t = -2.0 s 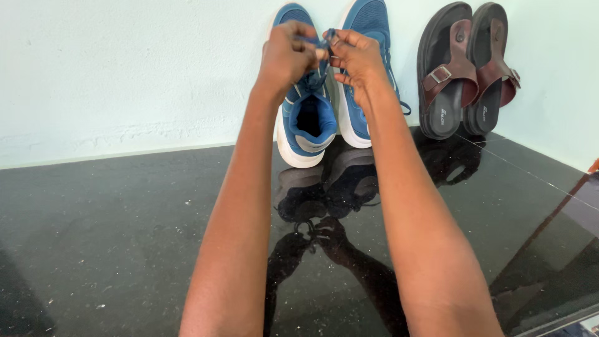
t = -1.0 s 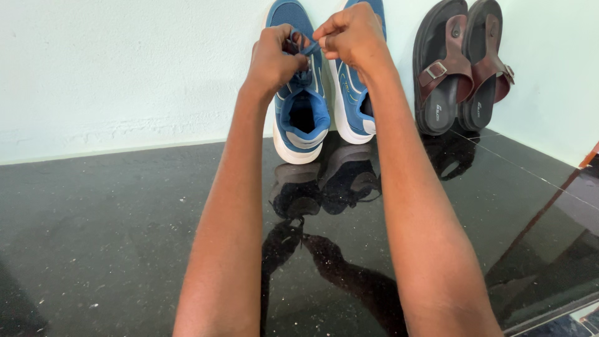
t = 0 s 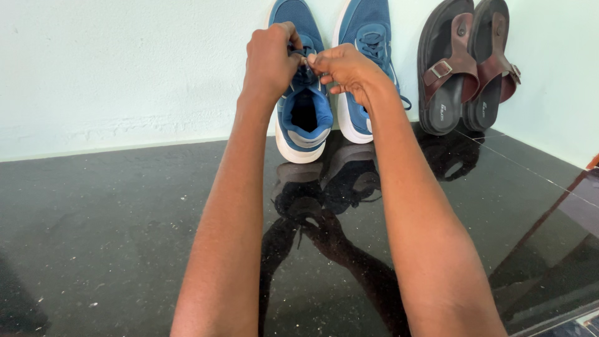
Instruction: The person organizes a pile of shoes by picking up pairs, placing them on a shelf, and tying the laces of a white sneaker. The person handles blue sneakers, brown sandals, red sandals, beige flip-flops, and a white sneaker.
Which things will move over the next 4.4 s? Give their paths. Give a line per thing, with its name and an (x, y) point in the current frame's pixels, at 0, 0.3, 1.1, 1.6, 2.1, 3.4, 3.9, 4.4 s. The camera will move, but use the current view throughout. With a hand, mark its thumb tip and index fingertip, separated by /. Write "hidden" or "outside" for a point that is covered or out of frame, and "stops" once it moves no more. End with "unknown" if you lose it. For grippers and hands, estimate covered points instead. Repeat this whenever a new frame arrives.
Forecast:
left hand: (297, 57)/(295, 48) (302, 58)/(294, 47) (301, 51)/(290, 51) (301, 44)/(297, 48) (289, 40)/(296, 43) (279, 37)/(286, 37) (295, 34)/(291, 22) (290, 38)/(273, 18)
right hand: (309, 59)/(312, 71) (301, 76)/(307, 75) (306, 74)/(308, 47) (306, 52)/(310, 45) (320, 43)/(318, 43) (319, 65)/(326, 80) (302, 66)/(310, 72) (319, 58)/(320, 64)

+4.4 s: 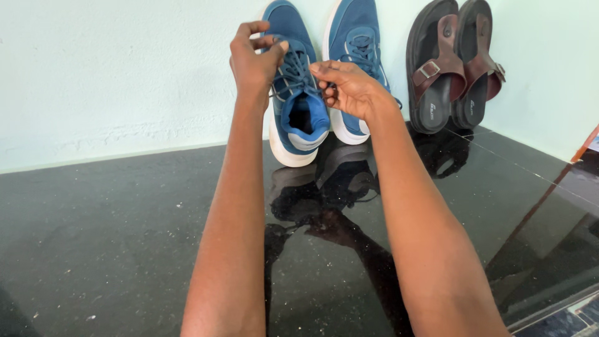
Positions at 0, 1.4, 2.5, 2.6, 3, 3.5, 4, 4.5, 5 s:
blue sneaker: (296, 86) (302, 85) (301, 86) (300, 86) (317, 47) (441, 27) (445, 13) (390, 58) (380, 70)
blue sneaker: (358, 64) (358, 64) (358, 64) (358, 64) (358, 64) (350, 67) (341, 64) (344, 57) (341, 59)
left hand: (283, 49)/(267, 30) (293, 57)/(286, 58) (309, 102)/(274, 87) (312, 108)/(276, 85) (316, 64)/(287, 46) (358, 124)/(353, 100) (357, 117)/(326, 78) (331, 113)/(308, 65) (326, 116)/(313, 62)
right hand: (312, 67)/(314, 73) (329, 67)/(325, 77) (312, 124)/(326, 123) (313, 122)/(327, 119) (331, 85)/(342, 79) (440, 57)/(447, 54) (440, 57)/(475, 42) (405, 94)/(418, 82) (385, 102)/(403, 93)

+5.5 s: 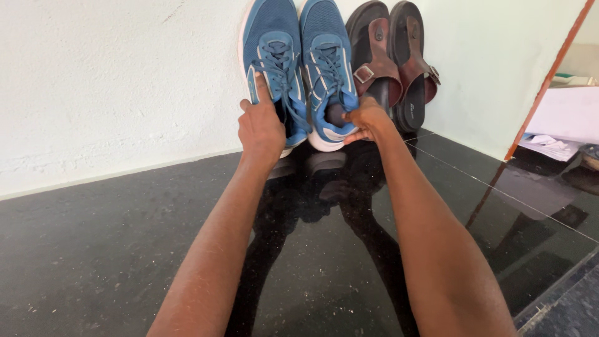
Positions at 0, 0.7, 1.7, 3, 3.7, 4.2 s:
blue sneaker: (328, 75) (329, 73) (327, 73) (355, 67) stops
blue sneaker: (275, 71) (278, 72) (278, 72) (322, 67) stops
left hand: (274, 124)/(253, 73) (280, 129)/(261, 77) (273, 127)/(270, 77) (322, 93)/(320, 54) (314, 106)/(306, 71) (424, 101)/(417, 64)
right hand: (343, 115)/(348, 109) (342, 115)/(347, 105) (332, 121)/(343, 103) (376, 74)/(375, 44) (421, 107)/(420, 84) (573, 111)/(564, 89)

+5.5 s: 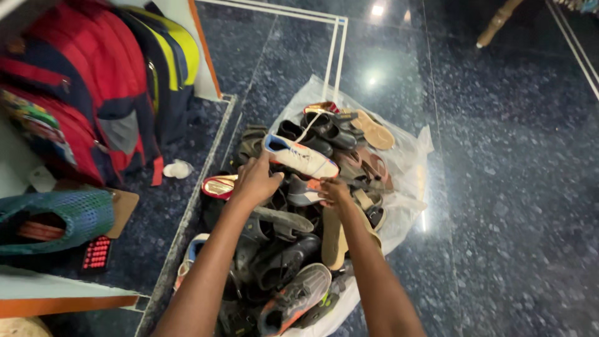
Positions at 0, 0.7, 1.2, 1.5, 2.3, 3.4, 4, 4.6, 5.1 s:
red and gold sandal: (225, 186) (225, 186) (225, 186) (236, 182) (226, 177) outside hidden outside outside
left hand: (280, 176)/(270, 154) (241, 201)/(235, 190) (230, 214)/(226, 204) (230, 197)/(226, 183) (223, 177)/(217, 180) outside/(93, 2) outside outside outside
right hand: (324, 182)/(321, 181) (265, 206)/(265, 205) (264, 210)/(268, 210) (263, 211)/(268, 208) (261, 208)/(265, 206) outside outside outside outside

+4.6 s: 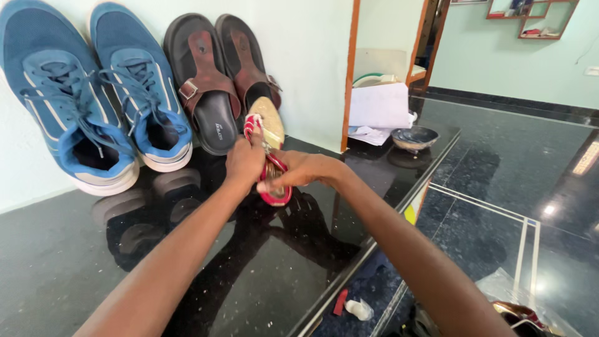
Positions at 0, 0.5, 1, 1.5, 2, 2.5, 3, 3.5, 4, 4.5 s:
red and gold sandal: (268, 148) (265, 118) (277, 114) (269, 103) (268, 101) (269, 99) (275, 104) (276, 105) (274, 101) (277, 116)
left hand: (256, 131)/(249, 143) (275, 142)/(266, 135) (264, 170)/(263, 146) (263, 168)/(258, 160) (258, 168)/(255, 160) (258, 167)/(255, 160) (259, 168)/(255, 162) (257, 168)/(254, 161) (255, 166)/(253, 160) (254, 177)/(253, 167)
right hand: (263, 191)/(263, 161) (275, 162)/(275, 121) (283, 149)/(289, 108) (269, 138)/(276, 103) (274, 135)/(280, 106) (270, 136)/(279, 121) (289, 128)/(289, 130) (293, 119)/(296, 121) (294, 119)/(296, 123) (300, 141)/(304, 126)

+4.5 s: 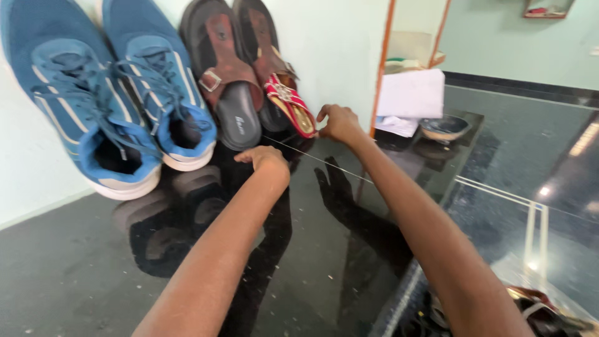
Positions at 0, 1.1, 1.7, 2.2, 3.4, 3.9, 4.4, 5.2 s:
left hand: (270, 177)/(267, 166) (429, 285)/(370, 244) (470, 274)/(454, 241) outside outside outside outside outside
right hand: (317, 136)/(321, 120) (377, 166)/(374, 163) (469, 250)/(464, 231) outside outside outside outside outside

